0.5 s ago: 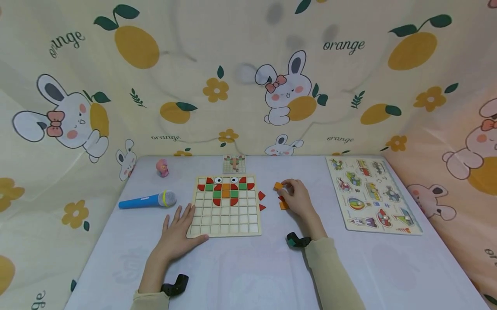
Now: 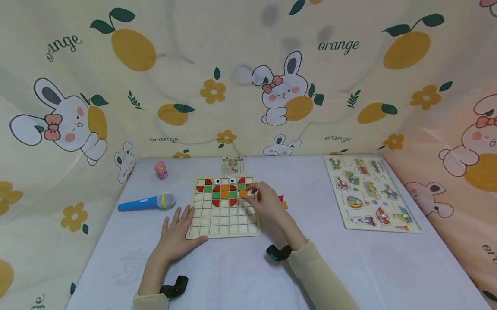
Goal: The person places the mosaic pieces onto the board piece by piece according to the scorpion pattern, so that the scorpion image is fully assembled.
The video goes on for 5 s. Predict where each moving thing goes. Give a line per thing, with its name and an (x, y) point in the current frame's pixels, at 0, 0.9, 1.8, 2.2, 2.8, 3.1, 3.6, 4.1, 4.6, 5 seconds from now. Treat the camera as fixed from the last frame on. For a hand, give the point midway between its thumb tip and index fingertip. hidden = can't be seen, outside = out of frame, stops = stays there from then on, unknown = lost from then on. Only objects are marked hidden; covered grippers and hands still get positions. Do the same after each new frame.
orange square tile: (243, 194) (224, 203) stops
orange square tile: (284, 205) (284, 205) (284, 205) (283, 205) (282, 204) (283, 203) (282, 204) (281, 203) (262, 202) (228, 210)
right hand: (251, 195) (230, 203) (233, 197) (272, 191) (284, 202) (284, 202) (287, 205) (287, 204) (267, 204) (233, 210)

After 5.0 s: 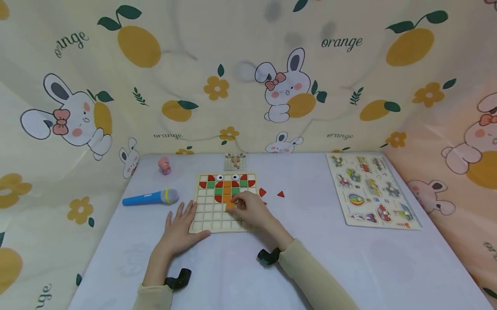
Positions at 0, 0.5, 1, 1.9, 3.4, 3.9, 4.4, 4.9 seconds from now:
red quarter-circle tile: (262, 192) (262, 192) (262, 192) (262, 192) (263, 186) (228, 211) stops
right hand: (235, 207) (232, 207) (231, 204) (267, 191) (268, 186) (233, 213) stops

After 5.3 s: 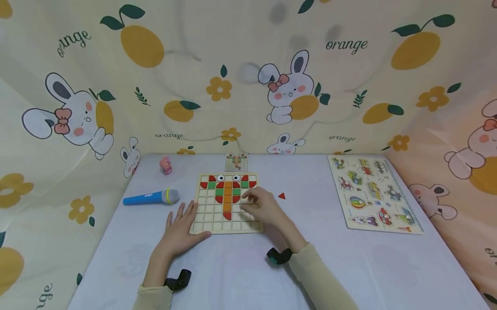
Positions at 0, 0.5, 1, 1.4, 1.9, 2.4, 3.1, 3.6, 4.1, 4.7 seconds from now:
red triangle tile: (282, 196) (282, 196) (282, 194) (281, 195) (269, 191) (236, 217) stops
right hand: (247, 203) (288, 192) (287, 194) (286, 195) (274, 192) (241, 218) (241, 218) (245, 207) (267, 202) (267, 203)

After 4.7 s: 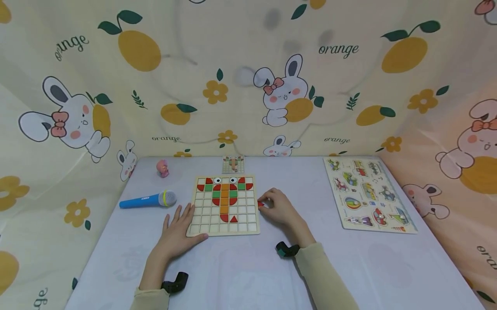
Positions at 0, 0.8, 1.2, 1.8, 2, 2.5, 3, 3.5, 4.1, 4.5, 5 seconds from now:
red triangle tile: (261, 204) (261, 195) (241, 217) (232, 226) stops
right hand: (264, 205) (264, 196) (245, 218) (235, 228) (234, 228) (235, 226) (237, 226) (241, 227) (236, 226) (239, 222) (240, 219)

